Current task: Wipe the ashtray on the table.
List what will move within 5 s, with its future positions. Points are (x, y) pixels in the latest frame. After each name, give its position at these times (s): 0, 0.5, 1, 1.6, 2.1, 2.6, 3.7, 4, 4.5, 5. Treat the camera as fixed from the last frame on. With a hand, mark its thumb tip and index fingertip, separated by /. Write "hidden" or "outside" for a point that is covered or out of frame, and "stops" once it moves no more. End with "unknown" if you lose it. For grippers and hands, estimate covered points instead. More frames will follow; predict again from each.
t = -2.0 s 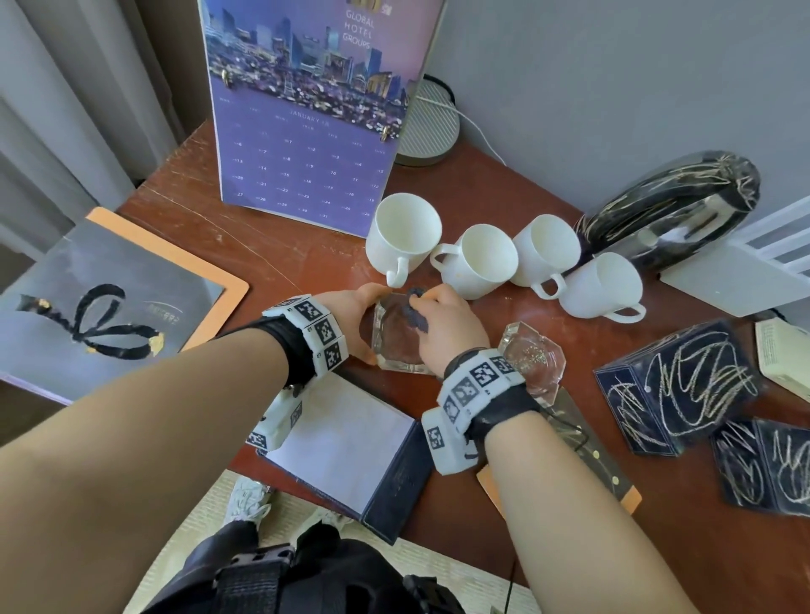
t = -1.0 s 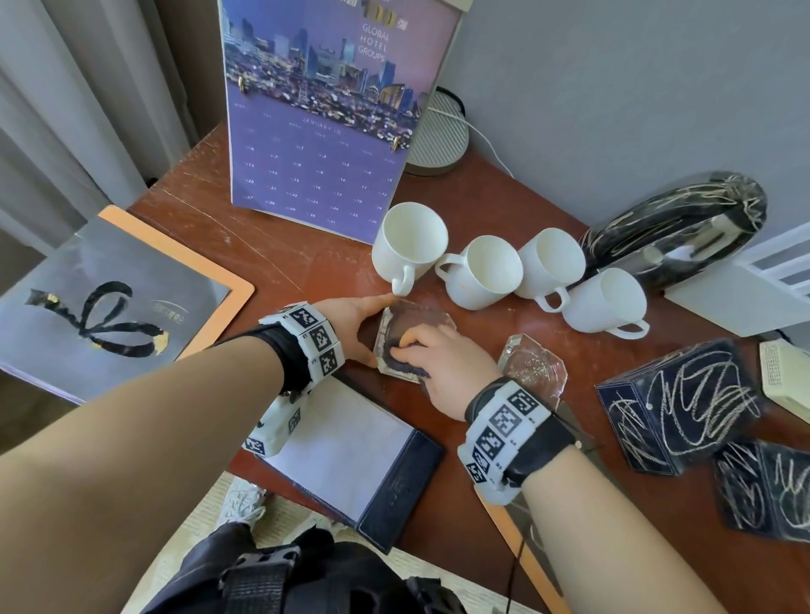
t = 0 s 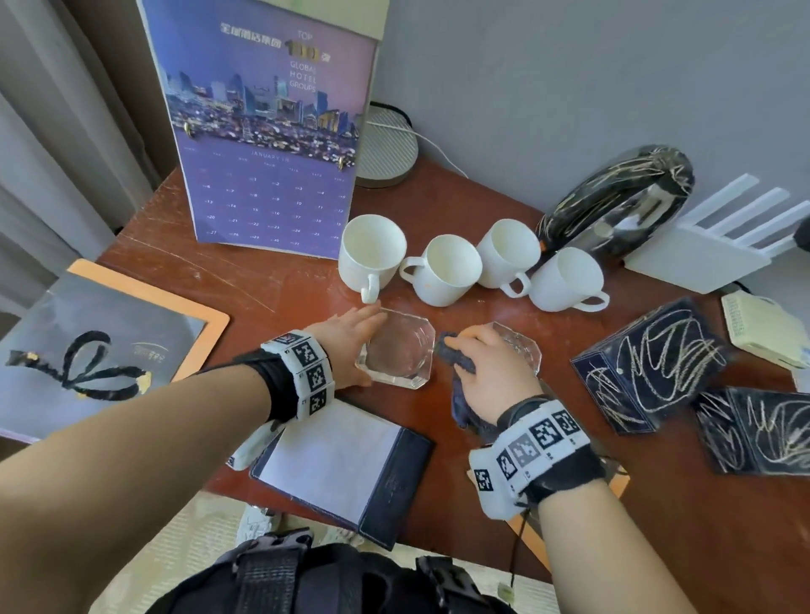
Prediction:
square glass ashtray: (397, 348) (407, 348) (444, 342) (425, 296) (413, 290) (394, 305) (358, 280) (361, 288) (361, 259) (373, 272)
dark grey cloth: (461, 380) (493, 407) (529, 413) (474, 329) (469, 302) (443, 296) (407, 291) (416, 284) (435, 317) (403, 271)
left hand: (372, 375)/(389, 305) (397, 379)/(423, 337) (453, 331)/(453, 328) (400, 242)/(441, 268) (390, 237)/(432, 263) (375, 252)/(405, 283) (334, 225)/(375, 257) (331, 226)/(374, 261) (320, 212)/(373, 231) (357, 229)/(402, 238)
right hand: (462, 361)/(440, 338) (489, 384)/(499, 343) (531, 384)/(542, 346) (485, 320)/(475, 261) (482, 279)/(465, 226) (458, 272)/(437, 222) (424, 279)/(384, 236) (425, 264)/(383, 227) (445, 283)/(434, 232) (407, 265)/(384, 216)

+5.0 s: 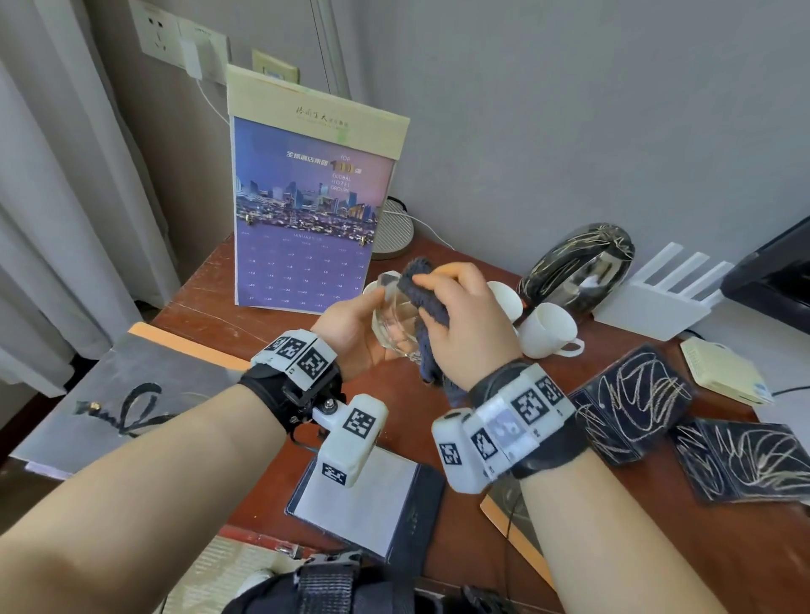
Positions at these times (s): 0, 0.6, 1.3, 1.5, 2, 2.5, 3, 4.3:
square glass ashtray: (400, 319) (405, 328) (444, 392) (435, 393) (417, 389) (417, 391) (408, 387) (408, 387)
dark grey cloth: (425, 317) (451, 355) (548, 432) (556, 438) (558, 445) (551, 442) (527, 391) (502, 410)
left hand: (385, 288)/(419, 294) (383, 296)/(415, 307) (440, 404)/(456, 385) (426, 412)/(449, 401) (402, 412)/(430, 382) (396, 418)/(433, 381) (490, 423)/(499, 358) (508, 430)/(496, 362)
right hand: (428, 312)/(410, 277) (466, 382)/(431, 358) (556, 421)/(529, 393) (559, 422)/(543, 389) (557, 427)/(539, 400) (550, 424)/(534, 401) (544, 405)/(524, 387) (510, 417)/(487, 411)

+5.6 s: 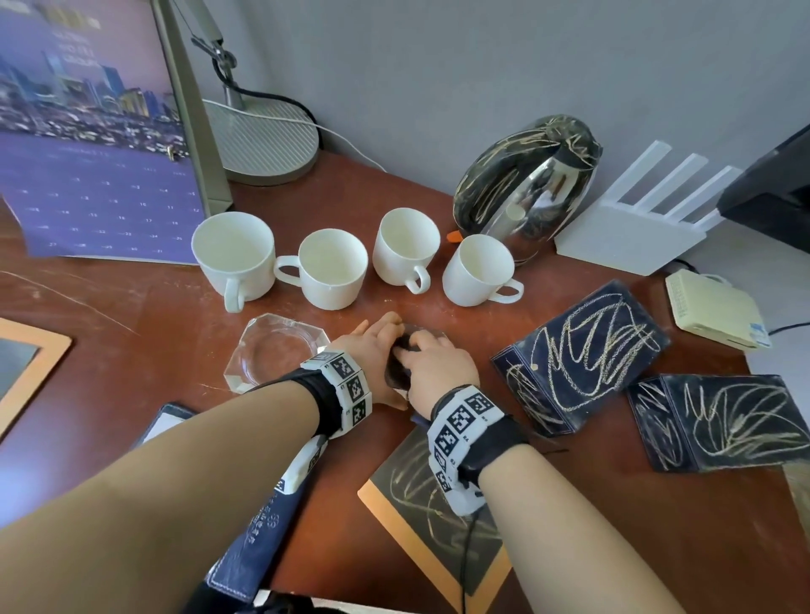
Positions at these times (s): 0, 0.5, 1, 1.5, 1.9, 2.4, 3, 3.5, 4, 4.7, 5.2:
square glass ashtray: (415, 361) (407, 370) (407, 367) (409, 363) (405, 362) (396, 364) (401, 357) (408, 358) (412, 360) (400, 319) (350, 285)
dark grey cloth: (400, 363) (448, 377) (455, 408) (433, 398) (447, 406) (402, 332) (379, 365) (395, 388) (492, 398) (447, 310) (361, 274)
left hand: (417, 408)/(403, 319) (393, 412)/(391, 324) (394, 417)/(384, 328) (405, 405)/(374, 332) (398, 399)/(380, 321) (386, 393)/(366, 316) (380, 391)/(373, 315) (377, 393)/(393, 318) (401, 402)/(423, 342) (403, 273)/(396, 297) (333, 238)/(377, 252)
right hand: (404, 383)/(392, 347) (453, 368)/(431, 332) (459, 392)/(438, 363) (445, 416)/(422, 375) (448, 387)/(428, 355) (414, 362)/(390, 321) (386, 385)/(359, 360) (422, 399)/(377, 395) (496, 371)/(478, 336) (463, 311)/(440, 259) (385, 316)/(353, 256)

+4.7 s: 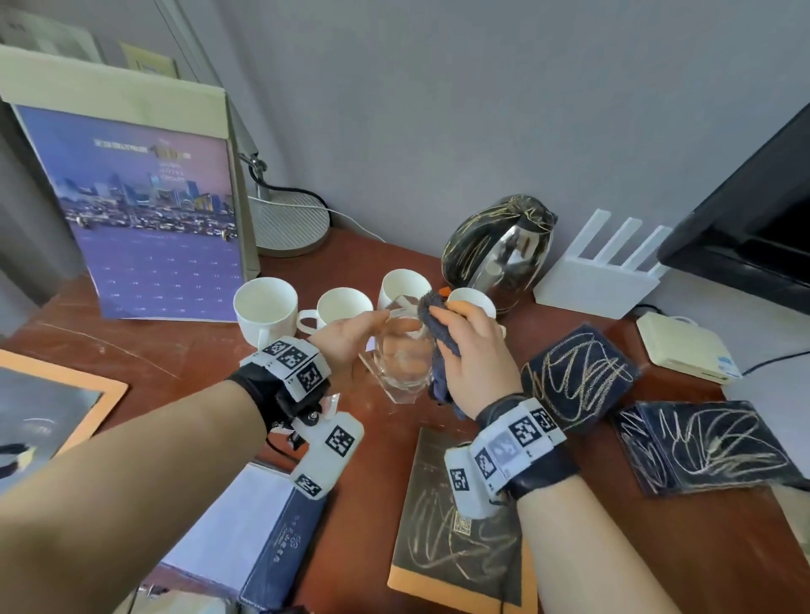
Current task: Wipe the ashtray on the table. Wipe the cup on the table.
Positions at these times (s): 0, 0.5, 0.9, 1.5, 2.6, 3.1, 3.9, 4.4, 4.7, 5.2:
square glass ashtray: (401, 351) (361, 325) (371, 309) (381, 294) (338, 303) (340, 317) (363, 359) (403, 389) (407, 385) (399, 388)
dark grey cloth: (438, 342) (370, 314) (368, 330) (419, 323) (329, 320) (402, 352) (487, 445) (530, 537) (550, 530) (555, 530)
left hand: (402, 313)/(397, 336) (348, 290)/(381, 299) (353, 281)/(395, 294) (355, 256)/(406, 273) (308, 235)/(371, 297) (339, 287)/(362, 292) (379, 338)/(384, 344) (405, 398)/(407, 378) (411, 397)/(411, 370) (402, 415)/(415, 391)
right hand: (450, 342)/(430, 302) (389, 346)/(364, 301) (382, 370)/(361, 324) (439, 356)/(404, 312) (353, 354)/(308, 323) (406, 330)/(385, 276) (480, 408)/(473, 365) (521, 498)/(515, 452) (542, 499)/(524, 458) (543, 505)/(521, 466)

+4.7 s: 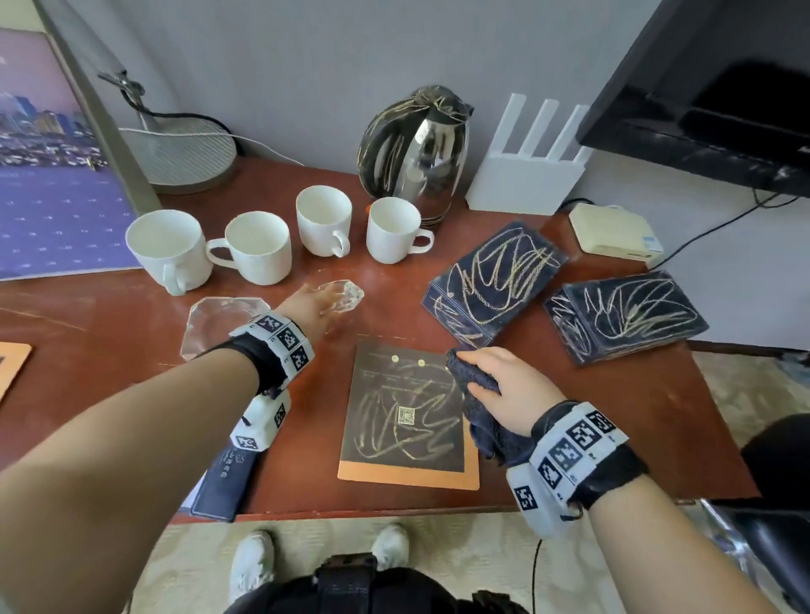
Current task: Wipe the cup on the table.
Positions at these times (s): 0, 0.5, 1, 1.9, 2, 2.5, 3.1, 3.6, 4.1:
dark grey cloth: (478, 403) (486, 403) (487, 407) (453, 372) (460, 390) (456, 402) (444, 384) (434, 379) (430, 363)
left hand: (340, 311)/(340, 287) (338, 332)/(351, 309) (320, 346)/(348, 310) (396, 436)/(385, 361) (396, 437)/(386, 362) (391, 439)/(387, 364) (391, 439)/(387, 365) (390, 437)/(377, 360) (391, 437)/(376, 360)
right hand: (468, 377)/(452, 347) (473, 384)/(453, 356) (475, 387)/(456, 359) (472, 384)/(443, 372) (474, 400)/(449, 395) (471, 410)/(439, 407) (457, 389)/(430, 384) (444, 376)/(415, 373) (438, 366)/(411, 355)

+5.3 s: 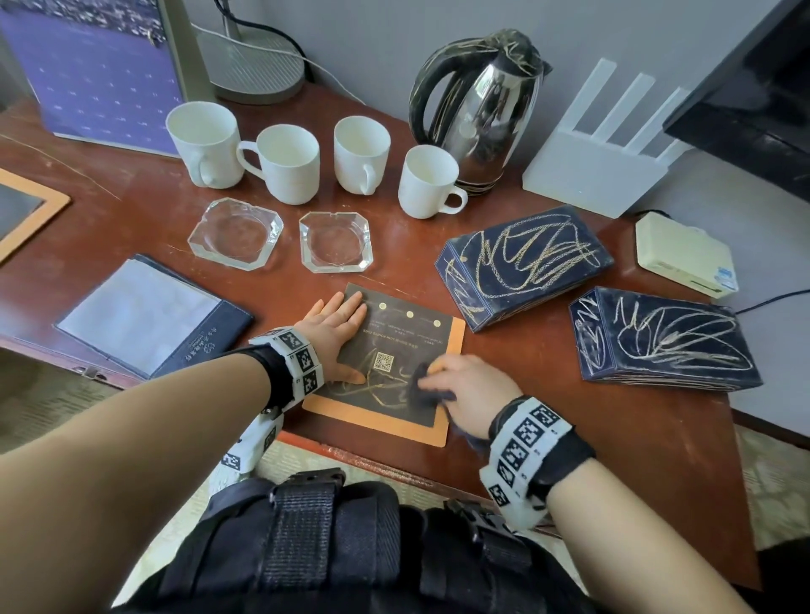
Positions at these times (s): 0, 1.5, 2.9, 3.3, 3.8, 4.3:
dark grey cloth: (427, 391) (405, 354) (360, 368) (368, 346) (383, 368) (343, 421)
dark card with orange border: (385, 363) (386, 360) (386, 361) (386, 364) (384, 367) (379, 381)
left hand: (366, 378)/(367, 302) (368, 376)/(363, 303) (344, 394)/(348, 315) (333, 406)/(338, 315) (330, 407)/(336, 322) (323, 432)/(328, 332)
right hand: (449, 387)/(412, 376) (421, 367)/(388, 351) (378, 380)/(349, 366) (386, 367)/(354, 341) (403, 382)/(365, 365) (368, 424)/(320, 412)

